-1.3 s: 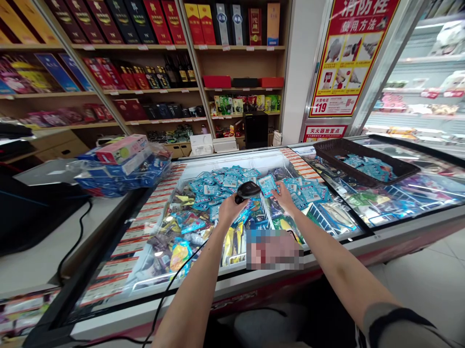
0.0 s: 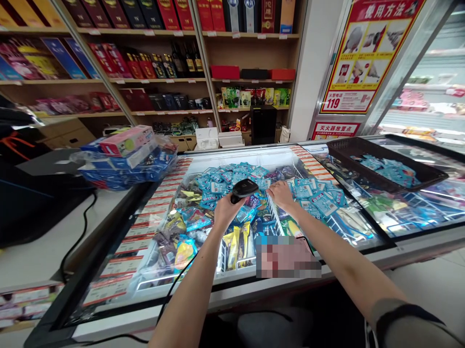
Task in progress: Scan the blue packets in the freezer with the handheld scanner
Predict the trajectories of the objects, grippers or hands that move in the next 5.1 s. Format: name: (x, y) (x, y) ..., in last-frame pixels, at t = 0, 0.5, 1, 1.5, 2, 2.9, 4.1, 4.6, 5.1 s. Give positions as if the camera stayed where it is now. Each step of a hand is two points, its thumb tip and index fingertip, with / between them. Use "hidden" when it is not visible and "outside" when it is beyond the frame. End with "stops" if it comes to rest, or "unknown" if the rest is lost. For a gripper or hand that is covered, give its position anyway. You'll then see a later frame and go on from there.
black handheld barcode scanner: (244, 189) (245, 188) (252, 191) (265, 192) (266, 193) (244, 189) (247, 192) (247, 191) (262, 192)
small blue packet: hidden (273, 187) (278, 181) (281, 187) (281, 186) (296, 185) hidden hidden hidden
small blue packet: hidden hidden hidden hidden hidden hidden (260, 200) (263, 200) (271, 193)
left hand: (246, 198)/(239, 199) (246, 199)/(239, 199) (254, 202)/(247, 202) (267, 203)/(258, 202) (268, 204)/(260, 203) (247, 201)/(241, 201) (248, 202)/(241, 202) (249, 202)/(242, 202) (263, 202)/(256, 202)
right hand: (267, 190)/(267, 191) (269, 191)/(275, 182) (284, 188)/(287, 180) (286, 192)/(290, 186) (286, 193)/(291, 184) (296, 187)/(296, 184) (263, 207)/(266, 194) (266, 210)/(270, 195) unknown

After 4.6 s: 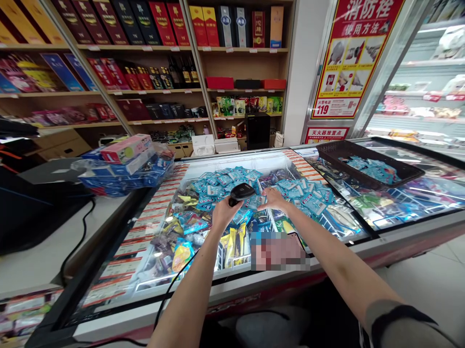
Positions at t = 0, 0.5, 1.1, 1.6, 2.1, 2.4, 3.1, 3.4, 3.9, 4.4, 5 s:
black handheld barcode scanner: (241, 192) (255, 192) (260, 191) (260, 191) (248, 190) (248, 190) (233, 188) (232, 188) (234, 188) (238, 189) (249, 190)
small blue packet: (256, 201) (265, 194) (274, 185) (275, 185) (285, 185) hidden hidden hidden hidden hidden hidden
small blue packet: hidden hidden hidden hidden hidden hidden hidden (251, 187) (260, 184) (266, 182) (270, 185)
left hand: (243, 202)/(237, 203) (256, 202)/(250, 202) (262, 200)/(255, 201) (261, 200)/(254, 201) (250, 200)/(243, 202) (249, 199)/(243, 202) (234, 198)/(230, 199) (233, 197)/(229, 200) (234, 199)/(230, 200) (240, 199)/(234, 200) (251, 199)/(244, 200)

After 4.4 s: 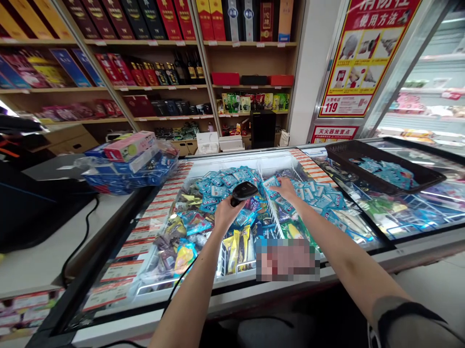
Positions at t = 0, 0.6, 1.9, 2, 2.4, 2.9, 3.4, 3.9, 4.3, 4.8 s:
black handheld barcode scanner: (244, 191) (256, 192) (257, 192) (257, 192) (257, 193) (242, 192) (227, 195) (230, 195) (255, 194) (260, 192)
small blue packet: (272, 184) (277, 186) (287, 179) (293, 180) stops
small blue packet: hidden hidden hidden hidden hidden hidden (254, 186) (263, 186) (277, 187) (278, 188)
left hand: (246, 202)/(240, 203) (257, 202)/(251, 203) (258, 202)/(251, 202) (258, 202)/(251, 202) (258, 202)/(251, 202) (244, 205)/(238, 204) (229, 205)/(223, 205) (232, 205)/(226, 206) (255, 205)/(249, 204) (261, 202)/(254, 203)
right hand: (272, 187)/(276, 182) (282, 188)/(284, 179) (291, 183)/(295, 171) (296, 183)/(300, 172) (295, 186)/(294, 182) (281, 199)/(277, 195) (253, 190)/(258, 197) (268, 185)/(267, 186) (285, 190)/(286, 185) (285, 189)/(284, 189)

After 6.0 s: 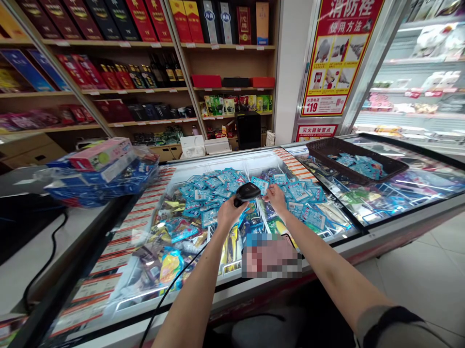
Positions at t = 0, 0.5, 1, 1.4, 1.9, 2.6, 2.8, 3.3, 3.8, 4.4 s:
black handheld barcode scanner: (247, 192) (226, 195) (215, 195) (212, 195) (213, 195) (232, 195) (235, 195) stops
small blue packet: hidden hidden hidden hidden (241, 195) (255, 193) stops
left hand: (248, 202)/(241, 201) (228, 205)/(223, 206) (217, 205)/(212, 206) (214, 205)/(209, 206) (216, 205)/(211, 207) (232, 206)/(227, 206) (236, 205)/(230, 206) stops

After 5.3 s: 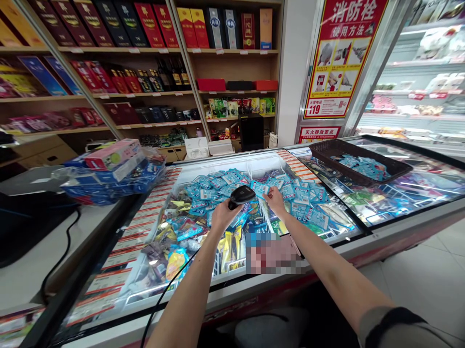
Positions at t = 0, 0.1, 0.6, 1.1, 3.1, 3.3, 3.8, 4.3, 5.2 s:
black handheld barcode scanner: (242, 195) (242, 195) (243, 195) (240, 196) (203, 202) (206, 202) (228, 198) (241, 196) (248, 195)
small blue packet: hidden hidden hidden hidden (226, 193) (231, 193) (258, 187) stops
left hand: (243, 205)/(236, 206) (243, 205)/(236, 207) (243, 205)/(236, 206) (240, 206)/(234, 206) (205, 211)/(199, 213) (208, 211)/(201, 211) (230, 208)/(224, 208) (243, 206)/(237, 207) (249, 205)/(242, 206)

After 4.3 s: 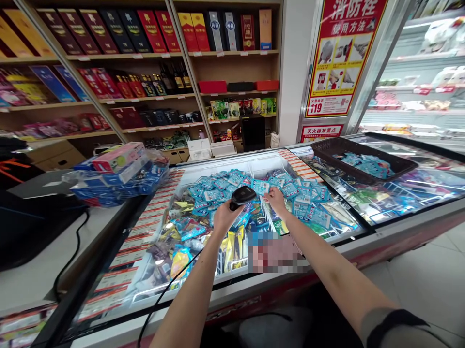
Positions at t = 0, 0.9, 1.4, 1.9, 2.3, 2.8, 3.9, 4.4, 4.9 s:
black handheld barcode scanner: (243, 196) (249, 195) (249, 195) (241, 197) (232, 196) (232, 195) (211, 194) (213, 195) (233, 195)
small blue packet: (260, 188) (261, 188) (261, 188) (269, 185) (275, 184) hidden hidden hidden hidden
small blue packet: hidden hidden hidden hidden hidden hidden (230, 199) (240, 193) (250, 191)
left hand: (244, 206)/(238, 207) (250, 204)/(244, 205) (251, 205)/(244, 204) (242, 207)/(236, 206) (234, 205)/(229, 206) (234, 205)/(228, 206) (213, 203)/(207, 205) (215, 204)/(210, 205) (235, 205)/(230, 205)
right hand: (265, 193)/(267, 193) (265, 193)/(266, 192) (264, 193)/(266, 192) (271, 190)/(274, 186) (282, 187)/(284, 183) (272, 193)/(273, 188) (226, 204)/(235, 193) (241, 196)/(248, 188) unknown

